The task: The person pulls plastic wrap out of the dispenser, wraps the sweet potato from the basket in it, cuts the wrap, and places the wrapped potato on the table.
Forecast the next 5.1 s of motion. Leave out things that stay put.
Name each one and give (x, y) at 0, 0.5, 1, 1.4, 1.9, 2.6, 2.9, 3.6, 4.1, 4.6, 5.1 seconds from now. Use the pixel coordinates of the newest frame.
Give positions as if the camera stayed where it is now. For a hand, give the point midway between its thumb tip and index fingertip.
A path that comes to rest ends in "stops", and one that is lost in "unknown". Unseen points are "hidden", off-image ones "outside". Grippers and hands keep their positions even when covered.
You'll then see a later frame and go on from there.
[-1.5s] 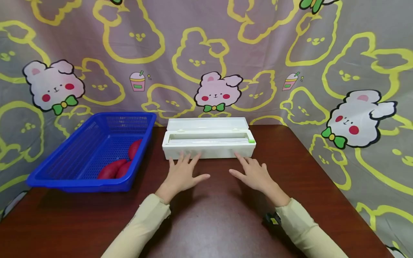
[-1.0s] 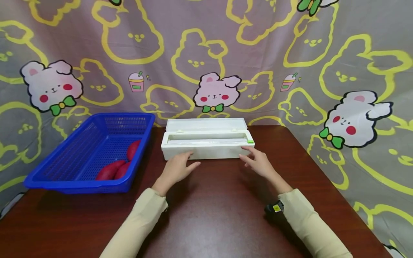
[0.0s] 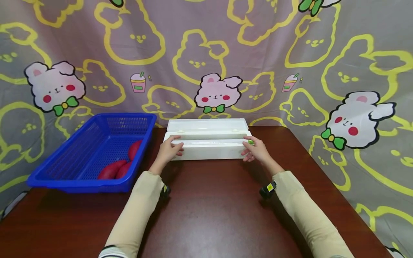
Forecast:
left hand: (183, 140) (178, 140) (179, 142) (179, 143) (179, 143) (179, 144) (178, 142) (178, 138) (177, 136) (177, 132) (176, 129)
right hand: (243, 140) (243, 142) (242, 142) (241, 142) (241, 141) (241, 141) (240, 140) (240, 135) (241, 133) (242, 129) (242, 126)

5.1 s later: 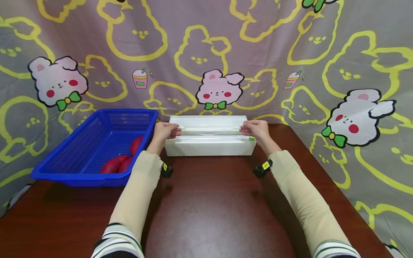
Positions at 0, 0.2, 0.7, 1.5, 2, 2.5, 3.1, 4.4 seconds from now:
clear plastic wrap: (210, 132) (210, 131) (210, 129) (211, 125) (211, 123) (211, 121) (211, 119) (208, 112)
left hand: (178, 125) (178, 124) (178, 121) (178, 114) (177, 110) (177, 106) (177, 100) (170, 90)
right hand: (243, 123) (244, 122) (244, 119) (246, 113) (247, 108) (248, 104) (249, 99) (249, 88)

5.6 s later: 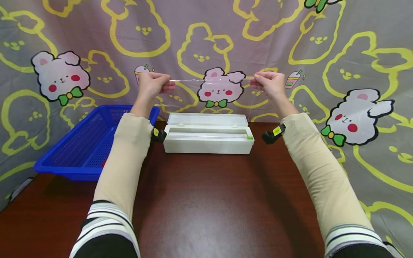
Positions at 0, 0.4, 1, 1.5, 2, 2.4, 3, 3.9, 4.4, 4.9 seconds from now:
clear plastic wrap: (210, 104) (211, 107) (213, 121) (213, 144) (211, 166) (210, 174) (208, 174) (207, 175) stops
left hand: (171, 76) (171, 82) (170, 108) (167, 147) (168, 172) (169, 185) (169, 192) (168, 191) (164, 186) (154, 157)
right hand: (254, 74) (259, 79) (268, 106) (267, 144) (261, 173) (254, 184) (246, 192) stops

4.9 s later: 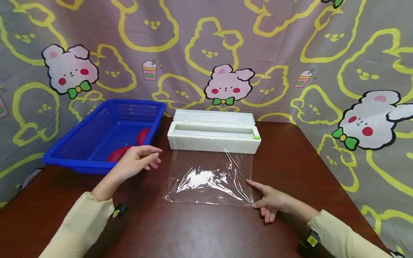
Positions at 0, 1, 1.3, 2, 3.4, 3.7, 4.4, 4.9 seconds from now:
left hand: (159, 155) (137, 118) (131, 103) (137, 106) (144, 134) (144, 136) (142, 139) (141, 129)

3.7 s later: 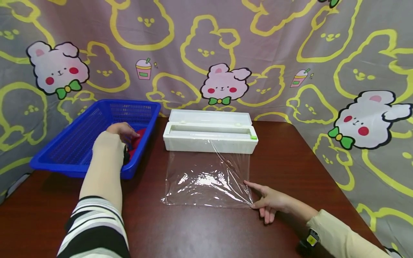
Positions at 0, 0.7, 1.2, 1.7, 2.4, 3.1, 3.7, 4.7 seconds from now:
red sweet potato: (138, 138) (139, 138) (139, 131) (137, 121) (148, 108) (177, 115) (207, 152) (211, 181)
left hand: (138, 137) (136, 140) (135, 131) (133, 119) (141, 107) (170, 113) (202, 149) (208, 178)

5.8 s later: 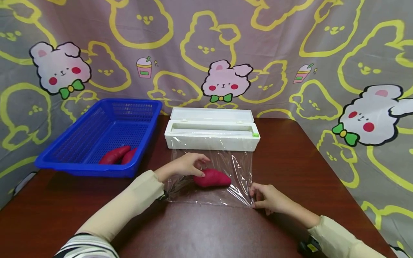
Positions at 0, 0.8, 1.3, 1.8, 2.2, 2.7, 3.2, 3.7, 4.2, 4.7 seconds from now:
clear plastic wrap: (211, 174) (211, 173) (211, 175) (211, 172) (211, 171) (211, 169) (212, 167) (212, 163) stops
left hand: (206, 169) (178, 188) (174, 203) (172, 202) (172, 203) (176, 200) (174, 191) (174, 181) (176, 174) (179, 172)
right hand: (252, 202) (252, 205) (254, 209) (254, 202) (253, 199) (254, 194) (255, 191) (256, 187) (257, 180) (250, 176)

